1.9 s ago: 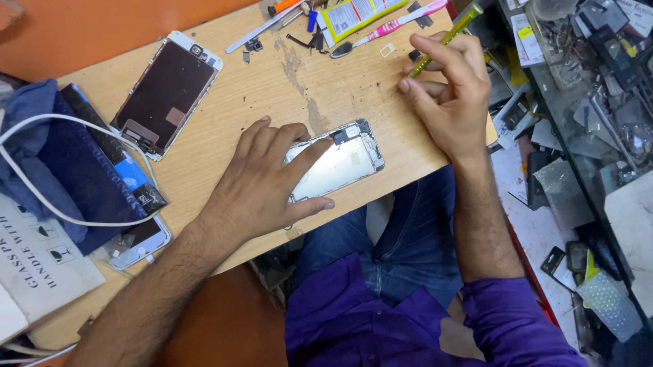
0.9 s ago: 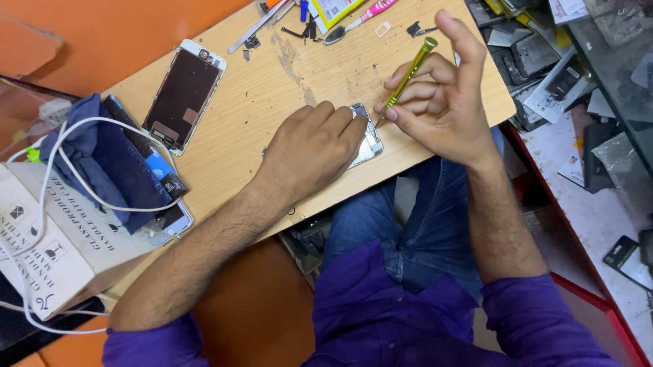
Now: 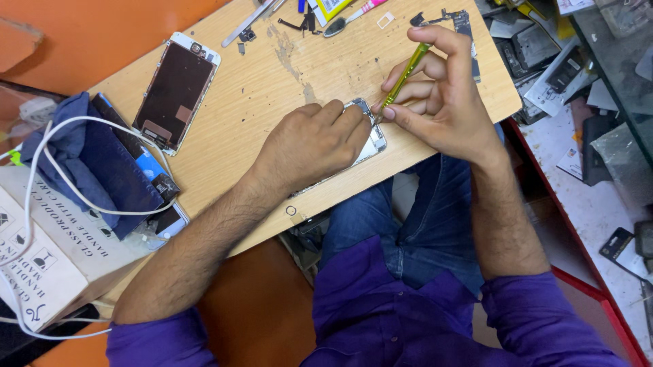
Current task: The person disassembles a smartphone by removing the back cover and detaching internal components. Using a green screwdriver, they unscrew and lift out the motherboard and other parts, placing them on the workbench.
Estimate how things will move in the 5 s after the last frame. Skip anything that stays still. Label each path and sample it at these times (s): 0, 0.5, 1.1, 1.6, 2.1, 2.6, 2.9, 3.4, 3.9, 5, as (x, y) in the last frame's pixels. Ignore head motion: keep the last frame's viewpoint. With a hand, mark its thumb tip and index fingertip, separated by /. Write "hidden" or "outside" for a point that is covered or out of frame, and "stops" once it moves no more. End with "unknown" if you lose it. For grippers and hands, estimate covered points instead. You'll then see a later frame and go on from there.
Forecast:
green screwdriver: (402, 80) (403, 77) (403, 77) (401, 79) (405, 78) (403, 80) (401, 81) (441, 55) (440, 140) (419, 81)
opened silver phone housing: (362, 149) (353, 156) (351, 156) (350, 158) (350, 159) (349, 159) (347, 161) (339, 157) (336, 109) (353, 136)
small silver metal bracket: hidden hidden hidden hidden hidden hidden hidden hidden (398, 142) (392, 52)
left hand: (348, 133)/(348, 123) (345, 132)/(345, 124) (345, 129)/(345, 123) (347, 126)/(343, 122) (350, 126)/(342, 124) (349, 124)/(344, 121) (356, 127)/(344, 121) (354, 111)/(346, 105) (389, 143)/(382, 135) (350, 129)/(348, 118)
right hand: (389, 106)/(418, 37) (387, 105)/(420, 36) (387, 105)/(419, 38) (387, 105)/(418, 38) (391, 105)/(422, 34) (390, 105)/(418, 38) (387, 106)/(416, 44) (423, 83)/(473, 11) (405, 139)/(413, 129) (416, 90)/(418, 61)

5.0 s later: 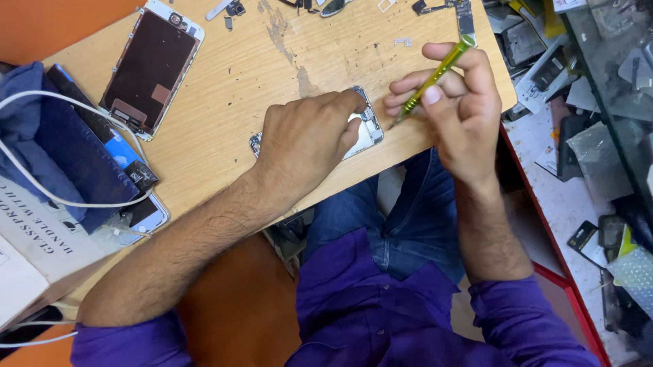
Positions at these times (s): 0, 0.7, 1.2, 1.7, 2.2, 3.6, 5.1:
green screwdriver: (434, 80) (426, 102) (420, 108) (415, 113) (411, 114) (393, 121) (447, 35)
opened silver phone housing: (359, 135) (349, 144) (345, 149) (343, 150) (340, 147) (349, 134) (347, 130)
left hand: (355, 125)/(353, 114) (356, 128)/(354, 107) (353, 125)/(356, 102) (355, 128)/(353, 102) (354, 129)/(351, 99) (347, 164)/(333, 125) (336, 160)/(321, 135)
right hand: (430, 89)/(435, 58) (413, 109)/(445, 70) (406, 116)/(437, 79) (400, 120)/(451, 72) (399, 122)/(440, 87) (383, 124)/(401, 102) (437, 44)/(446, 21)

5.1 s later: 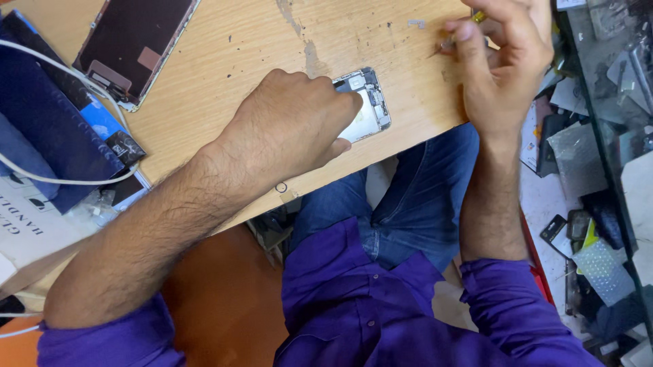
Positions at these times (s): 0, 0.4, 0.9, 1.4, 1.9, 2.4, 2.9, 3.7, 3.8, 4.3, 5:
green screwdriver: (473, 20) (447, 23) (414, 73) (395, 75) (415, 71) (423, 66) (418, 67) (397, 90) (402, 89) (413, 78) (400, 85)
right hand: (460, 30)/(476, 4) (430, 48)/outside (386, 105)/(401, 92) (370, 106)/(392, 112) (393, 95)/(397, 84) (403, 81)/(468, 40) (400, 81)/(460, 36) (397, 95)/(419, 71) (392, 95)/(424, 66) (398, 85)/(431, 55) (391, 101)/(428, 58)

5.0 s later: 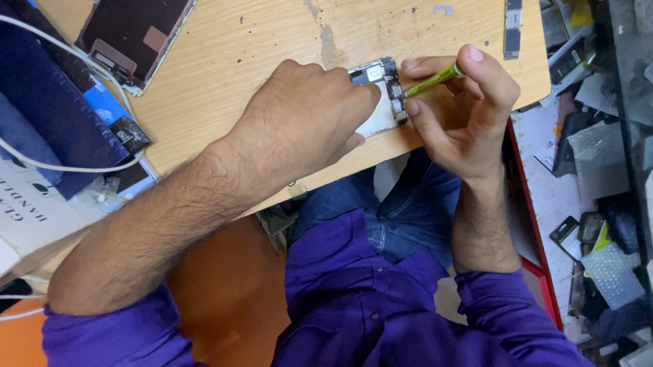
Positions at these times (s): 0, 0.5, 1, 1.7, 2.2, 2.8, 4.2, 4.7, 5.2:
green screwdriver: (431, 82) (513, 17) (480, 7) (425, 62) (459, 70) hidden (434, 77) (424, 88) (413, 114)
opened silver phone housing: (377, 110) (380, 111) (380, 111) (373, 110) (376, 108) (376, 111) (324, 112) (329, 111) (330, 112)
small silver part with black flex cable: (399, 107) (399, 107) (399, 107) (398, 105) (423, 86) (457, 25) stops
left hand: (353, 135)/(343, 109) (357, 141)/(341, 113) (358, 143)/(342, 114) (357, 135)/(345, 106) (355, 131)/(339, 109) (354, 140)/(337, 113) (322, 161)/(298, 69) (322, 158)/(297, 81) (319, 158)/(298, 84)
right hand: (416, 97)/(468, 54) (515, 25)/outside (465, 31)/outside (388, 107)/(410, 105) (435, 92)/(442, 94) (481, 48)/(489, 38) (408, 92)/(477, 47) (404, 102)/(460, 67) (403, 115)/(446, 103)

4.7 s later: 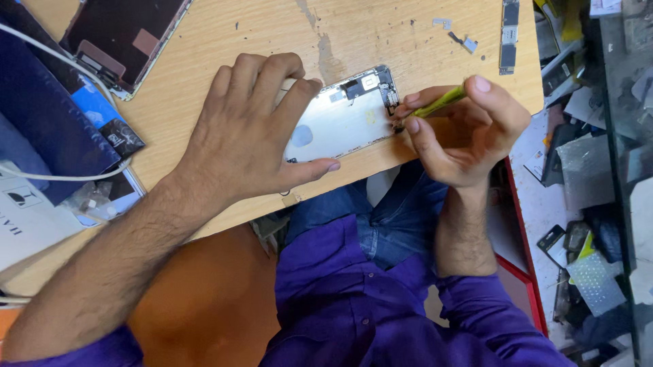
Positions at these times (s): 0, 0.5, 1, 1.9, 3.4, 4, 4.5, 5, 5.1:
green screwdriver: (437, 104) (426, 131) (430, 126) (419, 125) (556, 34) (599, 40) (467, 92) stops
left hand: (327, 168)/(306, 89) (323, 167)/(306, 92) (326, 169)/(303, 92) (329, 167)/(308, 81) (330, 167)/(310, 78) (326, 165)/(315, 78) stops
right hand: (413, 115)/(478, 88) (414, 130)/(462, 123) (419, 130)/(460, 116) (412, 129)/(438, 109) (480, 67)/(549, 11) (534, 61)/(599, 23) (437, 103)/(543, 78) (437, 100)/(532, 80) (435, 100)/(531, 77)

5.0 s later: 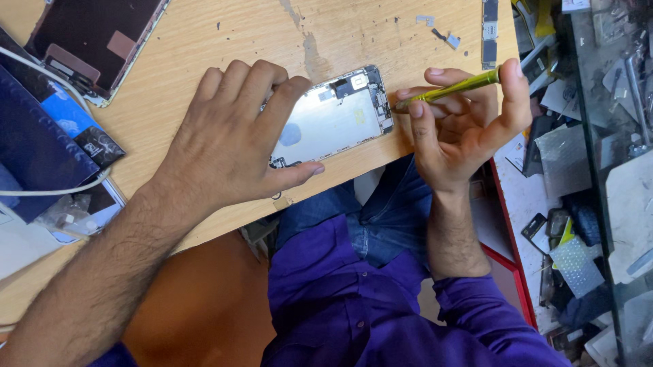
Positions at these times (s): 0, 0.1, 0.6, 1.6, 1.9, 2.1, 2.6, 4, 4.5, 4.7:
green screwdriver: (449, 90) (448, 89) (449, 69) (414, 77) (414, 78) (409, 74) (405, 72) (557, 36) (538, 18) (532, 17)
left hand: (311, 169)/(297, 84) (312, 170)/(297, 85) (311, 170)/(298, 83) (311, 171)/(298, 84) (316, 170)/(299, 84) (314, 171)/(297, 86) (310, 172)/(296, 88) (315, 184)/(299, 80) (309, 179)/(285, 87) (308, 179)/(285, 89)
right hand: (419, 98)/(511, 76) (418, 98)/(510, 73) (420, 91)/(509, 55) (390, 86)/(451, 53) (395, 89)/(440, 55) (404, 87)/(441, 52) (388, 85)/(438, 49) (484, 62)/(535, 20) (466, 56)/outside (459, 57)/outside

